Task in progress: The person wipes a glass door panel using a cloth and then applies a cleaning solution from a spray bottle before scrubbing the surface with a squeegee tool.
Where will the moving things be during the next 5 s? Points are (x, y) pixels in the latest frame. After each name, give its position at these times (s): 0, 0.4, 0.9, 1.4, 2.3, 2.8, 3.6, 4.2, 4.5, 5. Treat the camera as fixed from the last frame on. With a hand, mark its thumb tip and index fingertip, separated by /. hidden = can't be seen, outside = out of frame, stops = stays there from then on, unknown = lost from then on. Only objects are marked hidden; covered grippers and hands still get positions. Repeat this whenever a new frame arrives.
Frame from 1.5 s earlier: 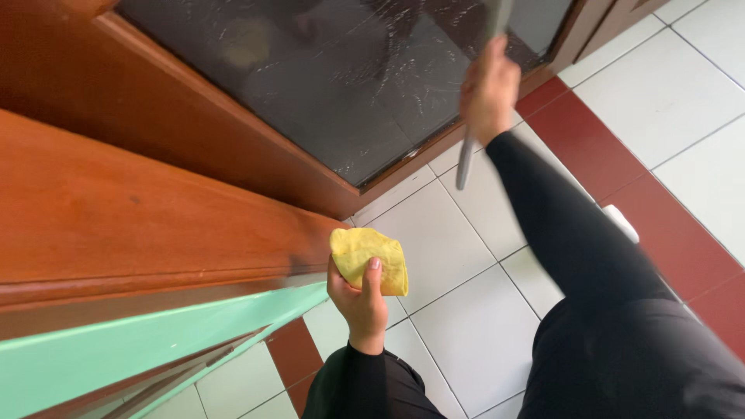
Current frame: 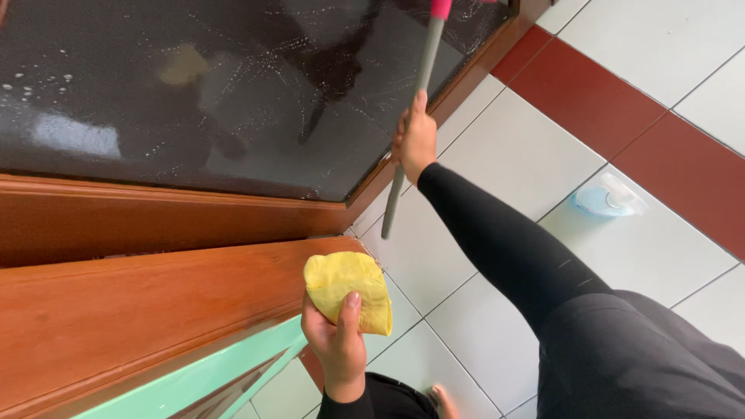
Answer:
yellow cloth: (347, 287) (338, 295) (310, 316) (301, 320) (275, 343) (278, 342) (279, 347) (287, 343) (297, 339) (315, 317)
pink squeegee with gray handle: (432, 44) (404, 33) (425, 26) (341, 111) (357, 123) (378, 20) (406, 49) (437, 47) (377, 118) (379, 145)
left hand: (350, 299)/(341, 277) (339, 305)/(328, 280) (312, 325)/(300, 303) (303, 331)/(293, 309) (279, 354)/(269, 328) (282, 355)/(269, 327) (283, 355)/(272, 328) (291, 353)/(279, 325) (302, 348)/(290, 321) (317, 325)/(306, 300)
right hand: (433, 91)/(416, 129) (411, 66)/(394, 108) (422, 60)/(397, 101) outside/(378, 36) (422, 13)/(397, 63) (380, 61)/(373, 106) (405, 111)/(399, 143) (417, 115)/(405, 150) (384, 170)/(380, 199) (381, 185)/(373, 214)

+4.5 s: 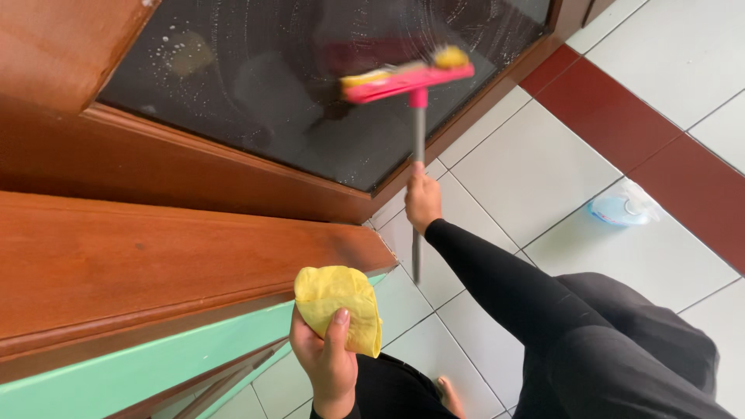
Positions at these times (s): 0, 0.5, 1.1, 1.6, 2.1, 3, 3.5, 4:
yellow cloth: (338, 304) (356, 284) (344, 300) (339, 295) (339, 295) (365, 270) (389, 257) (439, 247)
pink squeegee with gray handle: (419, 107) (416, 134) (504, 63) (418, 62) (421, 109) (547, 27) (530, 99) (439, 177)
left hand: (343, 312)/(331, 286) (359, 290)/(348, 268) (348, 307)/(339, 287) (342, 305)/(331, 283) (342, 299)/(334, 281) (367, 283)/(359, 272) (386, 270)/(374, 229) (421, 266)/(417, 232)
right hand: (421, 157)/(412, 186) (414, 173)/(403, 200) (489, 91)/(462, 120) (437, 115)/(439, 139) (481, 82)/(490, 43) (652, 78)/(659, 75) (532, 178)/(494, 193) (455, 254)/(446, 249)

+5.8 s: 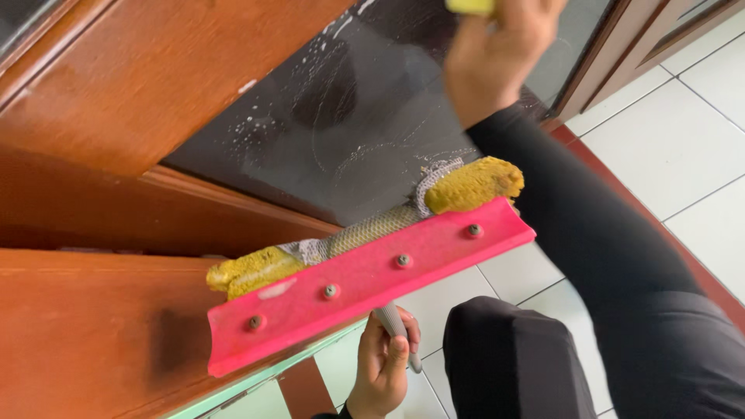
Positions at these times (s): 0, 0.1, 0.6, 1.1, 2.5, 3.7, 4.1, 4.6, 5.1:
yellow cloth: (471, 6) (405, 31) (247, 144) (314, 166) hidden (369, 126) (346, 195) (444, 116) (515, 106)
pink squeegee with gray handle: (372, 279) (376, 298) (363, 331) (370, 324) (485, 220) (377, 334) (374, 323) (397, 338) (393, 347)
left hand: (402, 337)/(409, 323) (399, 352)/(407, 337) (377, 384)/(388, 358) (384, 378)/(394, 360) (442, 320)/(456, 310) (358, 307)/(384, 290) (350, 297)/(368, 301) (382, 304)/(396, 296) (375, 321)/(389, 315)
right hand: (464, 24)/(470, 12) (424, 49)/(427, 20) (276, 157)/(237, 132) (335, 178)/(305, 184) (594, 42)/(604, 43) (376, 145)/(360, 117) (360, 221)/(336, 223) (467, 115)/(453, 115) (519, 100)/(520, 93)

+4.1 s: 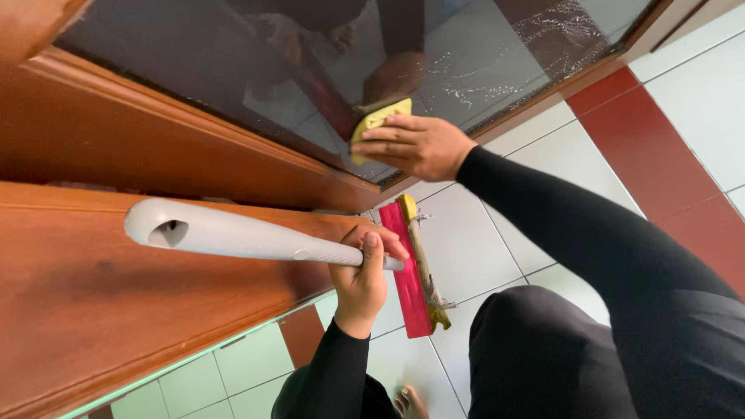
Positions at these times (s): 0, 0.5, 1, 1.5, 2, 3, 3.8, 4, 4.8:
yellow cloth: (378, 126) (505, 34) (597, 27) (380, 120) (450, 103) (564, 79) (370, 196) (489, 164) (564, 103)
pink squeegee with gray handle: (396, 264) (419, 281) (413, 290) (408, 296) (417, 292) (435, 280) (410, 302) (411, 305) (426, 297)
left hand: (373, 235)/(392, 242) (406, 246)/(422, 240) (396, 262)/(412, 258) (391, 270)/(406, 266) (405, 267)/(422, 265) (431, 253)/(443, 258) (400, 276)/(415, 279) (398, 278)/(413, 282) (416, 274)/(429, 279)
right hand: (391, 157)/(365, 157) (534, 33)/(517, 32) (605, 18)/(607, 9) (395, 142)/(377, 115) (462, 123)/(440, 129) (562, 96)/(572, 68) (393, 212)/(375, 190) (499, 171)/(494, 151) (571, 98)/(571, 97)

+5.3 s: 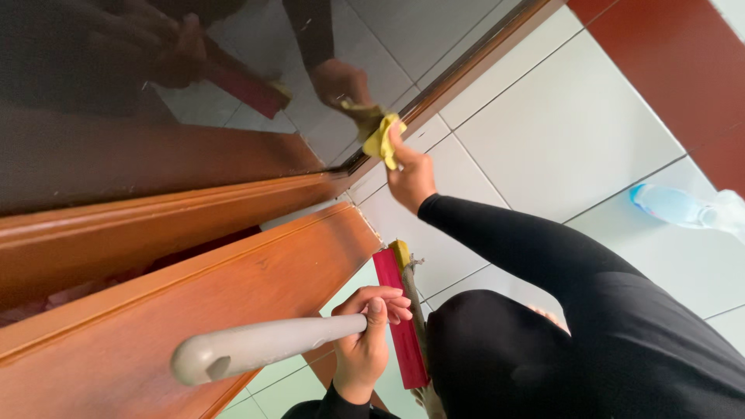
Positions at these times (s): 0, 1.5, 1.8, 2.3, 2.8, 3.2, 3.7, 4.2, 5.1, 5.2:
yellow cloth: (383, 140) (156, 93) (331, 99) (385, 114) outside outside outside outside hidden hidden
pink squeegee with gray handle: (393, 317) (360, 314) (362, 307) (380, 308) (390, 313) (405, 322) (418, 308) (429, 303) (433, 280) (429, 287)
left hand: (378, 298)/(398, 295) (370, 287)/(392, 283) (367, 280)/(391, 273) (390, 283)/(411, 281) (394, 291)/(417, 289) (385, 295)/(409, 294) (398, 280)/(423, 280) (409, 278)/(431, 279) (406, 248)/(436, 248) (404, 247)/(433, 246)
right hand: (392, 154)/(396, 117) (217, 60)/(109, 72) (333, 132)/(306, 137) (402, 135)/(386, 132) outside outside outside unknown

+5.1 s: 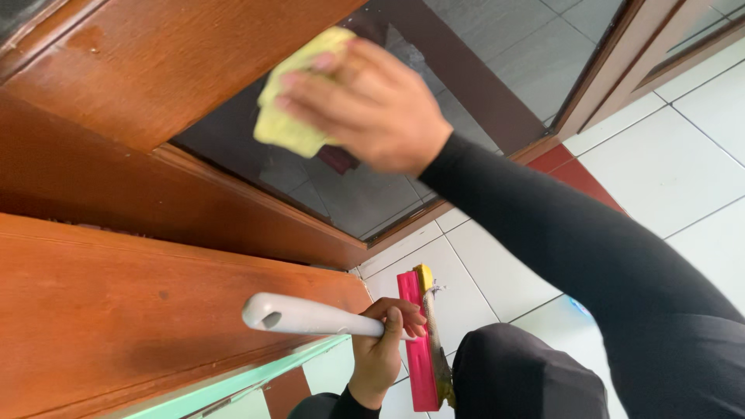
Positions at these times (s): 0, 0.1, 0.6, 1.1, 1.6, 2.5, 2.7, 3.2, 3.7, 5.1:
yellow cloth: (297, 95) (357, 68) (494, 49) (573, 38) (568, 142) (370, 201) (457, 152) (474, 167) (415, 210) (373, 265)
pink squeegee with gray handle: (410, 335) (407, 340) (430, 301) (436, 309) (430, 318) (403, 322) (399, 329) (396, 325) (400, 314) (384, 354)
left hand: (395, 309)/(413, 314) (393, 307)/(411, 313) (415, 253)/(437, 262) (409, 266)/(430, 274) (381, 281)/(402, 285) (375, 316)/(392, 321) (368, 322)/(387, 331) (370, 321)/(385, 333) (386, 314)/(394, 326) (363, 345)/(380, 356)
right hand: (331, 118)/(287, 107) (393, 79)/(352, 57) (575, 11)/outside (600, 48)/(601, 32) (586, 149)/(580, 131) (386, 218)/(366, 204) (462, 169)/(452, 160) (470, 187)/(485, 160) (423, 230)/(410, 220) (367, 283)/(367, 270)

